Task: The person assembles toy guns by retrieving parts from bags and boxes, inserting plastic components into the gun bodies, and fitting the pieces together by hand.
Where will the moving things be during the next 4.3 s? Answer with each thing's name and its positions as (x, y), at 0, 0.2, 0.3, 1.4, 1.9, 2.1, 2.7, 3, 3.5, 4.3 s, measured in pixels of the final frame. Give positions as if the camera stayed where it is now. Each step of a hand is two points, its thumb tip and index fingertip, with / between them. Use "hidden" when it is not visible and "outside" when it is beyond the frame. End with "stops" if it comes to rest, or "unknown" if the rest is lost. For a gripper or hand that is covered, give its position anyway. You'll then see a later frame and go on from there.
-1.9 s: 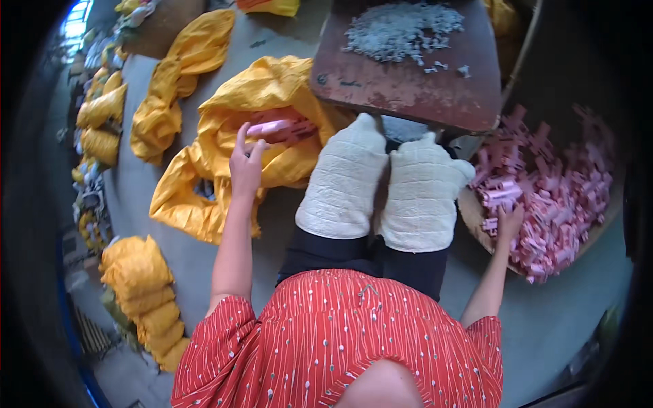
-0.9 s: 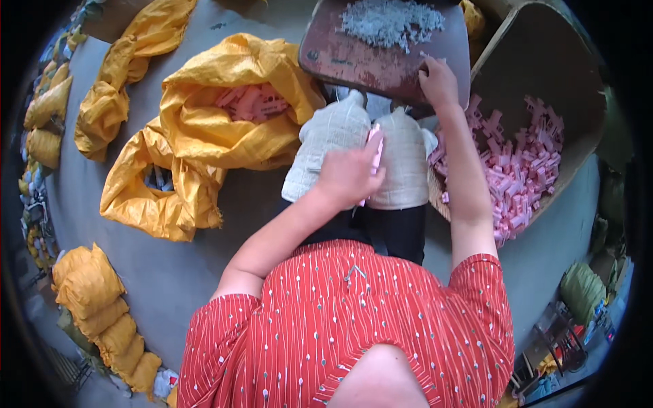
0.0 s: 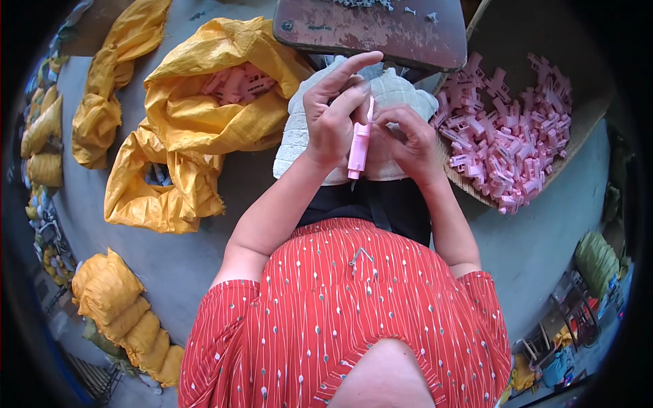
pink toy gun: (360, 141) (361, 148) (359, 157) (382, 144) (357, 128) (253, 99) hidden hidden hidden hidden
pink toy gun: hidden hidden hidden hidden hidden (463, 161) (445, 109) (323, 81) (372, 88) (372, 112)
left hand: (362, 88)/(376, 56) (369, 102)/(389, 77) (367, 113)/(389, 93) (352, 108)/(367, 87) (337, 127)/(336, 93) (233, 94)/(220, 73) (404, 97)/(401, 56) (312, 83)/(289, 43) (378, 112)/(370, 74) (360, 102)/(372, 59)
right hand: (378, 131)/(380, 122) (376, 130)/(379, 119) (372, 128)/(377, 114) (415, 121)/(417, 114) (471, 173)/(477, 168) (461, 165)/(475, 165) (468, 120)/(456, 94) (410, 65)/(407, 42) (417, 24)/(414, 18) (379, 132)/(379, 121)

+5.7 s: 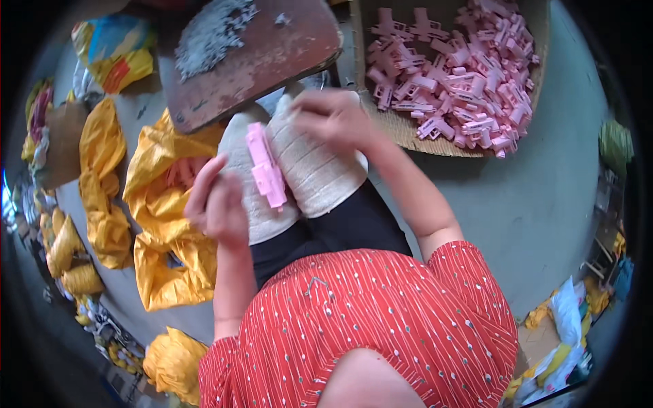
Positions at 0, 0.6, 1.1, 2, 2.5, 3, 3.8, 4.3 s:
pink toy gun: (265, 166) (207, 187) (149, 190) hidden hidden hidden hidden hidden
pink toy gun: hidden hidden (408, 77) (311, 120) (307, 154) (312, 171) (308, 172) (185, 177)
left hand: (219, 180)/(220, 151) (194, 194)/(176, 174) (171, 179)/(165, 170) (277, 166)/(265, 143) (196, 183)/(198, 149) (216, 179)/(215, 141) (235, 185)/(241, 155) (227, 183)/(214, 153)
right hand: (303, 118)/(300, 110) (418, 91)/(423, 83) (407, 94)/(419, 72) (276, 26)/(275, 21) (270, 169)/(262, 161) (275, 176)/(265, 170) (273, 194)/(272, 176) (358, 89)/(357, 84)

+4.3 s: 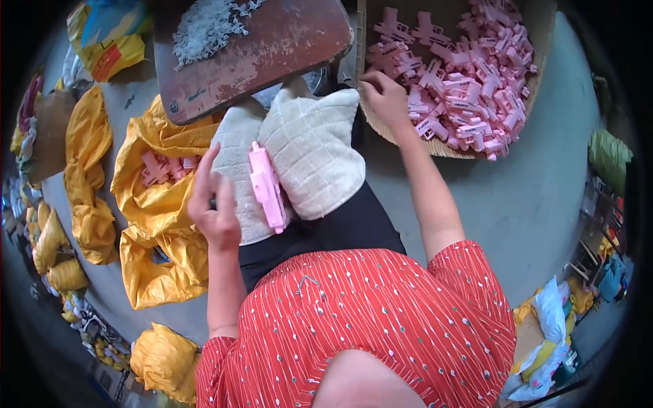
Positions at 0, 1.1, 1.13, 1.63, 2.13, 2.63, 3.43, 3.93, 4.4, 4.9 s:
pink toy gun: hidden hidden hidden (381, 65) (213, 172) (266, 145) (250, 189) (261, 183) (258, 183) (267, 175)
left hand: (227, 181)/(214, 149) (194, 182)/(189, 173) (203, 181)/(198, 170) (195, 168)/(194, 140) (189, 175)/(173, 147) (273, 154)/(256, 129) (195, 163)/(197, 125) (230, 165)/(232, 132) (221, 173)/(223, 138) (225, 158)/(232, 129)
right hand: (360, 88)/(359, 83) (385, 118)/(385, 104) (388, 123)/(386, 109) (380, 76)/(395, 46) (254, 47)/(252, 39) (280, 30)/(285, 24) (271, 172)/(266, 164) (261, 172)/(260, 163) (265, 184)/(262, 164) (270, 171)/(268, 160)

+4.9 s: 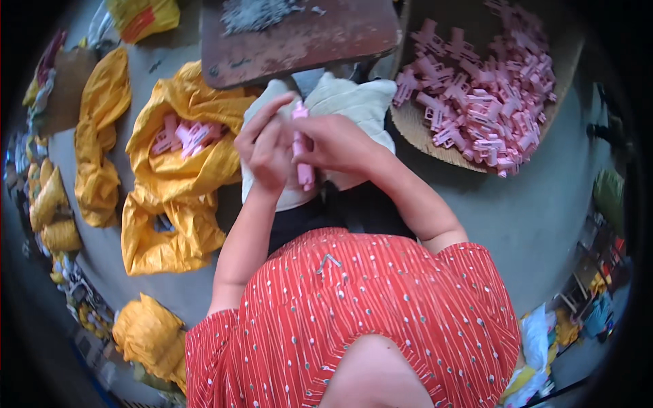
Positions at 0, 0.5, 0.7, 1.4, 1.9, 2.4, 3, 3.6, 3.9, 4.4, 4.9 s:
pink toy gun: (303, 148) (290, 149) (231, 159) (191, 140) (176, 132) stops
pink toy gun: hidden hidden hidden (438, 100) (274, 124) (310, 147) (298, 156) (298, 175) (295, 179) (296, 186) (199, 127)
left hand: (271, 122)/(282, 96) (283, 155)/(269, 118) (205, 158)/(190, 134) (224, 96)/(216, 66) (287, 129)/(276, 89) (316, 139)/(308, 110) (225, 133)/(229, 101) (263, 124)/(270, 87) (253, 136)/(258, 98) (285, 129)/(306, 112) (181, 158)/(181, 163)
right hand: (305, 146)/(306, 134) (418, 94)/(420, 83) (404, 90)/(406, 83) (431, 112)/(448, 108) (326, 99)/(323, 62) (321, 18)/(324, 15) (323, 142)/(317, 134) (316, 142)/(308, 133) (309, 145)/(306, 135) (308, 165)/(308, 144) (242, 98)/(229, 64)

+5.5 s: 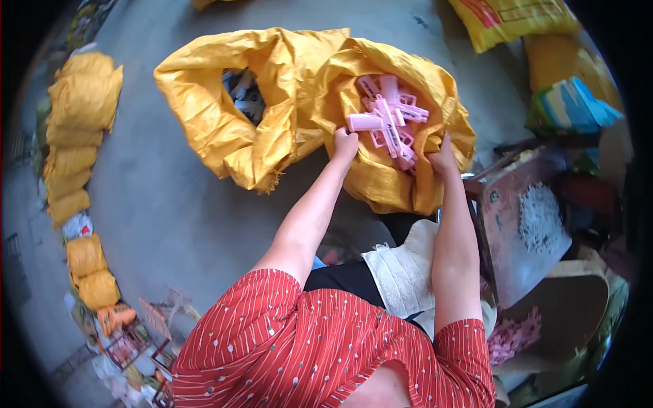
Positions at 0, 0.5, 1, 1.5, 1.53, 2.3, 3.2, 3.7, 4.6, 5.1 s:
yellow woven sack: (393, 124) (417, 122) (443, 166) (416, 141) (420, 149) (428, 157) (417, 118) (406, 94) (420, 112) (409, 92)
left hand: (356, 132)/(357, 128) (289, 85)/(306, 64) (227, 121)/(266, 86) (237, 88)/(251, 77) (237, 95)/(250, 85) (377, 215)/(387, 188) (371, 191)/(376, 174) (358, 196)/(360, 182) (375, 206)/(376, 194) (356, 196)/(358, 185)
right hand: (424, 146)/(442, 126) (529, 117)/(539, 105) (578, 178)/(582, 157) (522, 112)/(521, 103) (518, 124)/(520, 116) (524, 271)/(523, 256) (515, 286)/(517, 278) (480, 357)/(483, 363) (483, 309)/(486, 311) (415, 359)/(419, 356)

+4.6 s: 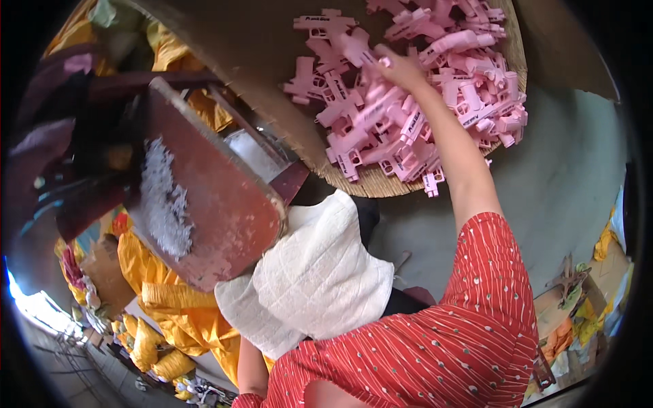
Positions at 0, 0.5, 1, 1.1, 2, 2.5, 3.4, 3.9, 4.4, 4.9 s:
yellow woven sack: (194, 321) (191, 321) (201, 319) (197, 323) (237, 289) (210, 306) (215, 296) (210, 312) (207, 358) (207, 358)
pink toy gun: hidden (468, 172) (348, 103) hidden hidden hidden hidden hidden hidden hidden
pink toy gun: hidden hidden (461, 168) (447, 162) (483, 177) (319, 214) (196, 284) (188, 293) (242, 305) (240, 321)
left hand: (268, 300)/(264, 293) (268, 310)/(264, 303) (281, 307)/(278, 300) (284, 308)/(280, 301) (310, 290)/(304, 281) (183, 256)/(180, 249) (233, 281)/(227, 275) (162, 304)/(168, 296) (212, 336)/(192, 328) (237, 323)/(217, 311)
right hand: (374, 66)/(380, 47) (481, 177)/(480, 161) (466, 174)/(478, 161) (444, 165)/(447, 152) (480, 168)/(494, 152) (315, 237)/(349, 199) (192, 289)/(186, 273) (180, 295)/(181, 281) (230, 301)/(232, 292) (306, 281)/(305, 269)

